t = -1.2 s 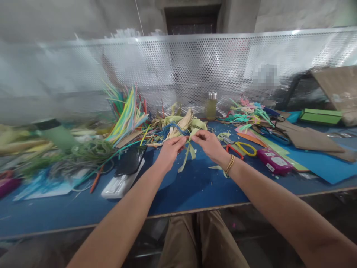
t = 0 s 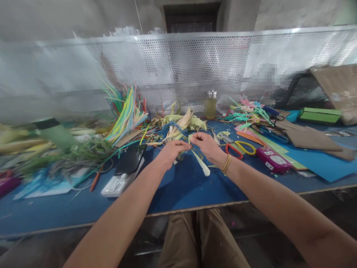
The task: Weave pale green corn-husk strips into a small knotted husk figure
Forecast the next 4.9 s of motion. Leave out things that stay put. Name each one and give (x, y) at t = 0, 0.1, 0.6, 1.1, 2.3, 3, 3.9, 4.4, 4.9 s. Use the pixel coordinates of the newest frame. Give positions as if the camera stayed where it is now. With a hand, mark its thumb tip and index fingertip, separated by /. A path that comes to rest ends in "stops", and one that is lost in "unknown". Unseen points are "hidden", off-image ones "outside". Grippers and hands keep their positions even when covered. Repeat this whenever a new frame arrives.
left hand: (194, 147)/(190, 148) (194, 148)/(191, 149) (195, 150)/(192, 150) (188, 142)/(186, 146) (187, 147)/(182, 148) (189, 145)/(181, 147) (189, 146)/(185, 147) (187, 145)/(183, 146) (188, 147)/(181, 140)
right hand: (189, 139)/(193, 142) (190, 138)/(193, 142) (191, 138)/(194, 141) (189, 144)/(191, 146) (191, 143)/(192, 146) (192, 141)/(192, 140) (191, 148)/(195, 152) (190, 149)/(195, 153) (187, 147)/(187, 145)

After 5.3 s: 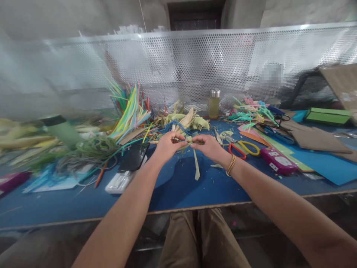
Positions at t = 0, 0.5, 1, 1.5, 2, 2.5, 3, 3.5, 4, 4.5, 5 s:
knotted pale green corn-husk strips: (189, 142) (190, 145) (191, 148) (192, 147) (192, 147) (194, 142) (192, 140) (191, 138) (194, 145) (194, 145) (195, 148)
left hand: (189, 144)/(185, 141) (188, 142)/(185, 144) (188, 143)/(187, 147) (187, 143)/(185, 147) (185, 143)/(183, 146) (179, 132)/(178, 131) (191, 142)/(193, 143) (191, 141)/(191, 142) (197, 147)/(194, 148) stops
right hand: (190, 146)/(190, 144) (189, 148)/(194, 148) (190, 146)/(193, 150) (192, 149)/(193, 152) (192, 149)/(192, 152) (193, 142)/(195, 146) (192, 140)/(196, 141) (192, 141)/(194, 140) (191, 140)/(200, 149) (191, 141)/(195, 142) (191, 140)/(197, 143)

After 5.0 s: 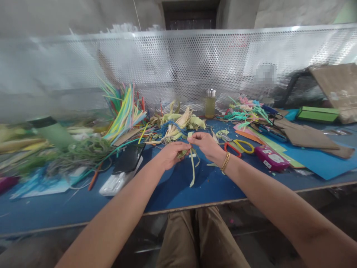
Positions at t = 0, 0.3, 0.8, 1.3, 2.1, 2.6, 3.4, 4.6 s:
knotted pale green corn-husk strips: (191, 147) (191, 147) (187, 142) (186, 144) (185, 146) (184, 141) stops
left hand: (191, 147)/(189, 148) (192, 148)/(190, 149) (187, 142)/(185, 142) (189, 142)/(185, 144) (188, 146)/(186, 147) (186, 139)/(181, 143) (182, 138)/(177, 140) (183, 139)/(180, 139)
right hand: (187, 140)/(192, 143) (187, 139)/(193, 143) (190, 132)/(189, 144) (191, 143)/(195, 146) (194, 139)/(195, 142) (191, 135)/(195, 137) (194, 140)/(195, 142) (197, 127)/(199, 131)

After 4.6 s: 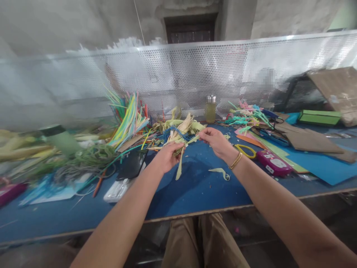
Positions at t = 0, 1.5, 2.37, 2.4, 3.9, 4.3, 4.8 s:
left hand: (185, 145)/(182, 145) (188, 150)/(185, 147) (184, 142)/(179, 144) (183, 142)/(179, 144) (180, 142)/(179, 142) (187, 147)/(184, 148) (179, 141)/(177, 142)
right hand: (198, 133)/(201, 136) (201, 131)/(203, 131) (197, 136)/(197, 135) (198, 136)/(198, 136) (200, 136)/(203, 142) (190, 146)/(188, 149) (199, 138)/(199, 138)

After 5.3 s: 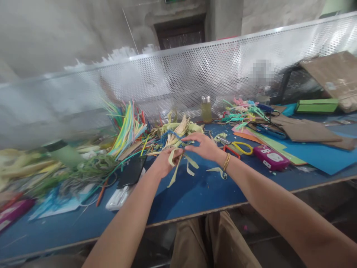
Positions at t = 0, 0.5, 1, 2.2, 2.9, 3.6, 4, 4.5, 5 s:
left hand: (184, 151)/(181, 152) (190, 157)/(187, 156) (191, 157)/(188, 156) (184, 151)/(183, 148) (182, 148)/(182, 146) unknown
right hand: (186, 148)/(182, 142) (183, 151)/(182, 152) (185, 150)/(186, 152) (191, 137)/(192, 140) (190, 139)/(189, 143) (190, 137)/(188, 143) (192, 136)/(191, 140) (187, 152)/(178, 149) (185, 146)/(185, 146)

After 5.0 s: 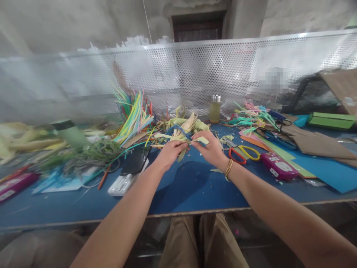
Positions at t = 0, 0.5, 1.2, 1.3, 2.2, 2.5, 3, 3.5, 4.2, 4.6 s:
knotted pale green corn-husk strips: (188, 144) (189, 143) (190, 143) (190, 143) (195, 137) (193, 139) (193, 139) (191, 139) stops
left hand: (191, 144)/(189, 149) (191, 145)/(191, 148) (191, 144)/(188, 144) (191, 144)/(187, 144) (186, 140)/(189, 135) (193, 143)/(194, 138) (196, 144)/(193, 140) (191, 140)/(189, 145) (191, 141)/(190, 144) (188, 140)/(185, 144)
right hand: (193, 142)/(193, 142) (192, 142)/(195, 144) (190, 142)/(193, 146) (190, 142)/(193, 147) (196, 134)/(199, 141) (195, 136)/(198, 143) (195, 137)/(199, 142) (193, 139)/(197, 141) (192, 139)/(194, 140) (199, 139)/(202, 135)

